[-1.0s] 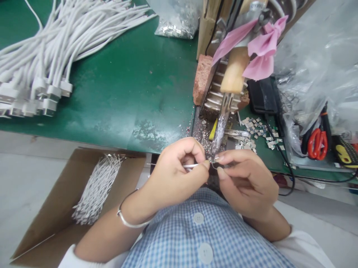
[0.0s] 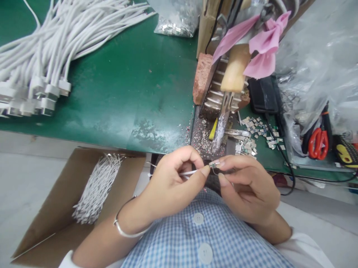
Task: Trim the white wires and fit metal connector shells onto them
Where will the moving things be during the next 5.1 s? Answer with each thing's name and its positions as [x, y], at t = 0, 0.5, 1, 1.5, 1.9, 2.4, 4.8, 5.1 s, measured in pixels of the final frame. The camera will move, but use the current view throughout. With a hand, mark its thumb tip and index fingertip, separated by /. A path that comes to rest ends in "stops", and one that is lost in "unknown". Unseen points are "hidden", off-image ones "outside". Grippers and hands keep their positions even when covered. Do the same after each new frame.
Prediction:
white cables with metal connectors: [191, 173] [191, 176] [190, 183] [189, 182] [188, 186] [190, 190] [128, 140] [132, 142]
yellow sponge with metal clip: [216, 130] [216, 130] [216, 130] [216, 130] [216, 130] [216, 130] [228, 158] [234, 143]
thin solder wire: [215, 173] [215, 173] [215, 167] [215, 165] [213, 171] [218, 185] hidden hidden
left hand: [207, 169]/[202, 175] [204, 175]/[208, 169] [203, 172]/[213, 168] [202, 171]/[212, 165] [201, 174]/[211, 171] [205, 189]/[209, 192] [153, 136]/[147, 133] [155, 139]/[149, 137]
right hand: [223, 178]/[224, 186] [222, 179]/[223, 185] [222, 173]/[222, 180] [221, 172]/[221, 179] [220, 176]/[219, 183] [225, 188]/[227, 198] [240, 179]/[242, 173] [251, 166]/[254, 155]

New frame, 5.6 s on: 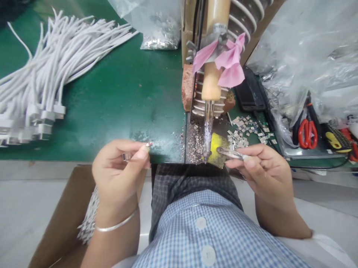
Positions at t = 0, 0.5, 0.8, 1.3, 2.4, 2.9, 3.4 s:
white cables with metal connectors: [130, 156] [130, 157] [131, 157] [130, 158] [123, 160] [138, 164] [139, 151]
yellow sponge with metal clip: [219, 150] [220, 150] [219, 152] [220, 153] [217, 131] stops
thin solder wire: hidden hidden hidden hidden [242, 171] [284, 122] hidden
left hand: [150, 152]/[144, 150] [151, 151]/[146, 150] [151, 151]/[145, 150] [149, 151]/[145, 151] [145, 154]/[142, 153] [153, 157]/[155, 160] [152, 148]/[161, 155]
right hand: [243, 158]/[239, 153] [243, 160]/[240, 153] [243, 163]/[242, 154] [243, 167]/[243, 156] [248, 164]/[247, 164] [284, 118]/[290, 105] unknown

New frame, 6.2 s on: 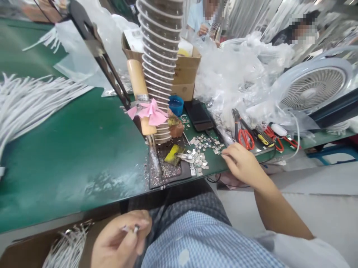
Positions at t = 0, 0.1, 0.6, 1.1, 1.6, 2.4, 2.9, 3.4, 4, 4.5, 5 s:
white cables with metal connectors: [130, 229] [137, 225] [151, 226] [152, 223] [154, 225] [144, 227] [142, 222] [136, 203] [133, 202] [133, 202] [136, 203]
thin solder wire: [220, 153] [215, 156] [213, 154] [218, 153] [217, 156] [169, 206] [177, 202] [168, 193] [168, 187] stops
left hand: [141, 225]/[145, 223] [147, 221]/[149, 223] [164, 219]/[165, 224] [161, 220]/[177, 208] [162, 221]/[168, 226] [162, 217]/[158, 228] [160, 211]/[154, 221] [159, 192]/[152, 199] [158, 186]/[153, 192] [157, 187]/[151, 195] [158, 189]/[153, 196]
right hand: [224, 155]/[221, 157] [219, 154]/[220, 155] [215, 155]/[217, 155] [220, 154]/[220, 157] [219, 157]/[219, 159] [176, 208]/[170, 214] [183, 202]/[175, 208] [177, 194]/[174, 197] [175, 189]/[173, 194] stops

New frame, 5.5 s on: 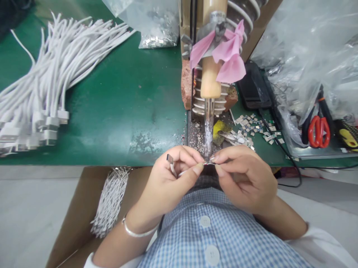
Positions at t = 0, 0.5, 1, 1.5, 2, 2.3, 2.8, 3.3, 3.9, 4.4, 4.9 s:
right hand: [222, 169]/[220, 176] [222, 171]/[219, 178] [220, 171]/[220, 178] [218, 169]/[218, 178] [219, 171]/[218, 181] [219, 172]/[219, 182] [217, 171]/[217, 180] [217, 170]/[217, 180] [218, 173]/[216, 181] stops

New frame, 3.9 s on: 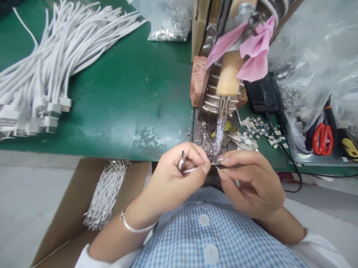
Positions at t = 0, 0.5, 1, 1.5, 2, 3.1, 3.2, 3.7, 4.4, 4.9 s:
white cables with metal connectors: [189, 170] [188, 171] [188, 171] [189, 172] [189, 172] [189, 179] [189, 179] [190, 185] [178, 196] [61, 197]
thin solder wire: [216, 167] [216, 167] [215, 167] [215, 169] [216, 171] [219, 181] [220, 183] [223, 189] [206, 211] [196, 214]
left hand: [209, 166]/[204, 173] [208, 167]/[204, 174] [208, 167]/[204, 173] [207, 169]/[204, 175] [208, 167]/[203, 175] [207, 175]/[201, 182] [207, 175]/[202, 183] [209, 182]/[202, 189] [191, 197]/[180, 205] [77, 189]/[76, 197]
right hand: [224, 172]/[223, 180] [225, 172]/[223, 179] [222, 170]/[221, 181] [224, 173]/[223, 182] [224, 174]/[224, 182] [227, 185]/[227, 195] [228, 187]/[228, 196] [232, 194]/[235, 203] [224, 216]/[226, 225] [208, 207]/[211, 217]

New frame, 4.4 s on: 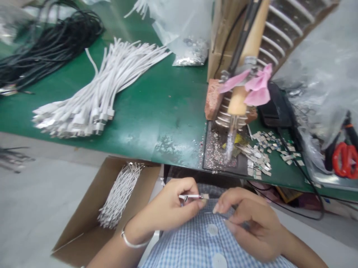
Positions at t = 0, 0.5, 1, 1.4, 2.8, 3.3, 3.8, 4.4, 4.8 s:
white cables with metal connectors: [190, 197] [98, 185] [106, 181] hidden hidden hidden hidden hidden hidden
thin solder wire: [215, 214] [206, 218] hidden hidden hidden hidden hidden hidden hidden
few white USB cables with stripped ends: hidden hidden hidden hidden [75, 112] [104, 199] [169, 193] [104, 208] [173, 198]
left hand: [202, 200]/[191, 205] [109, 180]/[107, 187] [118, 181]/[113, 179] [84, 108]/[76, 107] [80, 97]/[104, 109] [85, 206]/[145, 188] [169, 202]/[182, 202] outside [176, 207]/[181, 218]
right hand: [232, 221]/[233, 228] [217, 213]/[219, 222] [212, 210]/[215, 219] [212, 217]/[214, 225] unknown

